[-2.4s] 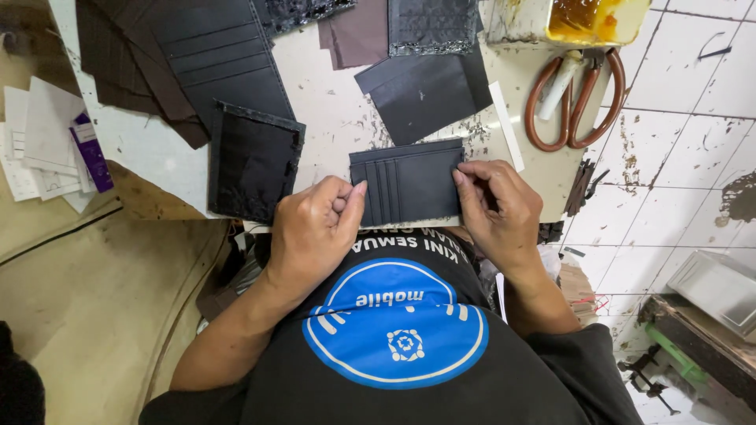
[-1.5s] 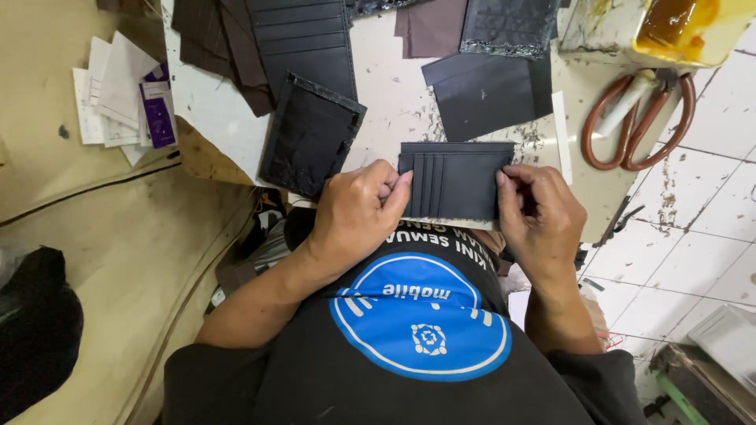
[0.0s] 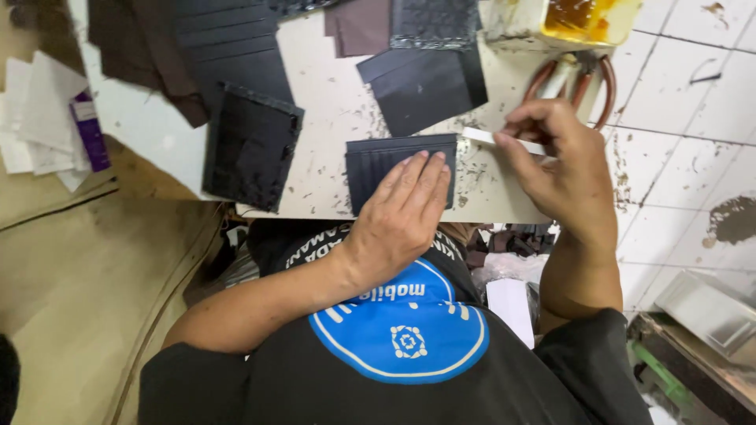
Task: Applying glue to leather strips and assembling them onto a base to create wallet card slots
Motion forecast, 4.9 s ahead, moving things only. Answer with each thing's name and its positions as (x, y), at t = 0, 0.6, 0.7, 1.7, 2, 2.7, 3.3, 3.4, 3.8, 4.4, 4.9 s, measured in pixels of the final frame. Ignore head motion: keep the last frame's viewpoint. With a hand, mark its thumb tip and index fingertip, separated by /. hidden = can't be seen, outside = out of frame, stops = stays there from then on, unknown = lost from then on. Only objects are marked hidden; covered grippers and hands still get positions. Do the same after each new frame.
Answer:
black leather card-slot panel: (399, 174) (400, 160) (401, 159) (402, 156) (402, 162) (350, 174) (345, 169) (345, 169) (339, 168) (352, 172) (404, 165)
narrow white strip: (506, 142) (494, 141) (494, 140) (491, 140) (492, 139) (386, 151) (384, 150) (383, 150) (383, 150) (393, 147) (509, 167)
left hand: (434, 200)/(450, 170) (439, 186)/(454, 153) (449, 186)/(454, 152) (451, 181)/(454, 148) (458, 190)/(455, 151) (367, 195)/(348, 163) (368, 195)/(349, 160) (368, 194)/(350, 161) (366, 192)/(347, 159) (362, 193)/(351, 159) (366, 195)/(355, 158)
right hand: (497, 138)/(511, 121) (482, 140)/(492, 129) (482, 140)/(491, 128) (480, 136)/(491, 128) (481, 137)/(491, 128) (376, 147)/(386, 141) (376, 146)/(385, 141) (376, 146)/(384, 141) (376, 145)/(384, 141) (390, 144)/(395, 142) (444, 180)/(451, 170)

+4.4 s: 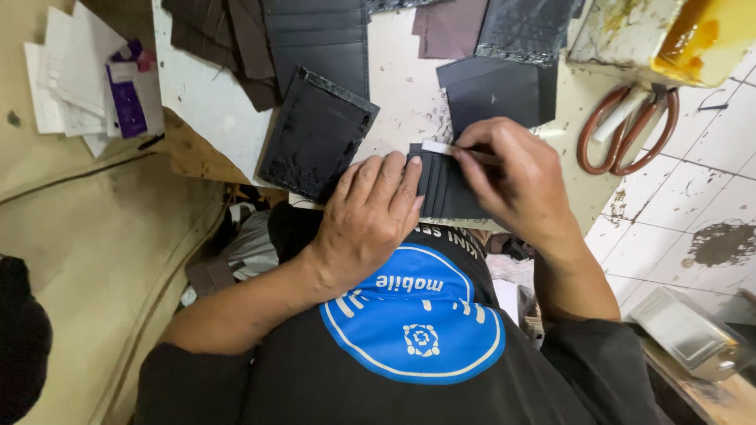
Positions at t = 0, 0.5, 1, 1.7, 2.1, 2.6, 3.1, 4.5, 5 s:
black leather card-slot panel: (456, 184) (512, 184) (545, 191) (549, 218) (566, 277) (566, 277) (488, 214) outside (669, 149)
narrow white strip: (463, 153) (557, 177) stops
left hand: (420, 195)/(417, 160) (427, 198)/(422, 160) (428, 200)/(423, 163) (426, 246)/(435, 187) (366, 224)/(339, 265) (358, 205)/(361, 162) (450, 178)/(444, 140) (548, 222)/(570, 204) (562, 203)/(579, 186)
right hand: (463, 151)/(470, 150) (503, 191)/(512, 182) (504, 188)/(507, 175) (507, 197)/(521, 172) (432, 178)/(457, 110) (364, 200)/(393, 100) (606, 208)/(601, 127) (735, 218)/(745, 202) (643, 148)/(646, 138)

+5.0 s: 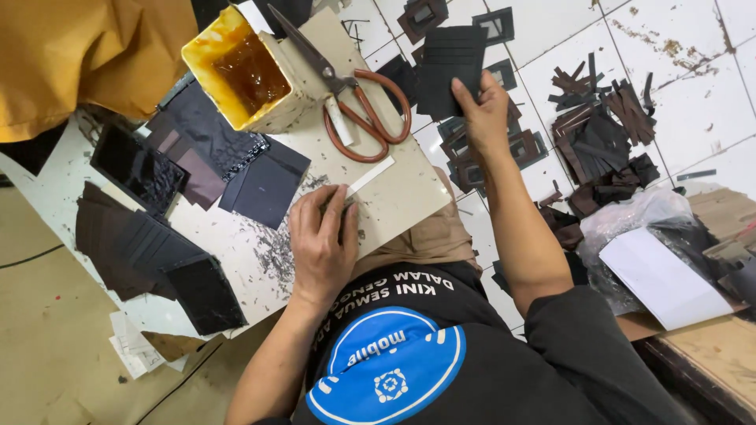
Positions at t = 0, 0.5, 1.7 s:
narrow white strip: (369, 177) (370, 194) (315, 180)
left hand: (351, 205)/(343, 187) (346, 213)/(340, 206) (23, 116)/(27, 118)
right hand: (454, 81)/(456, 70) (444, 101)/(447, 94) (303, 209)/(297, 202)

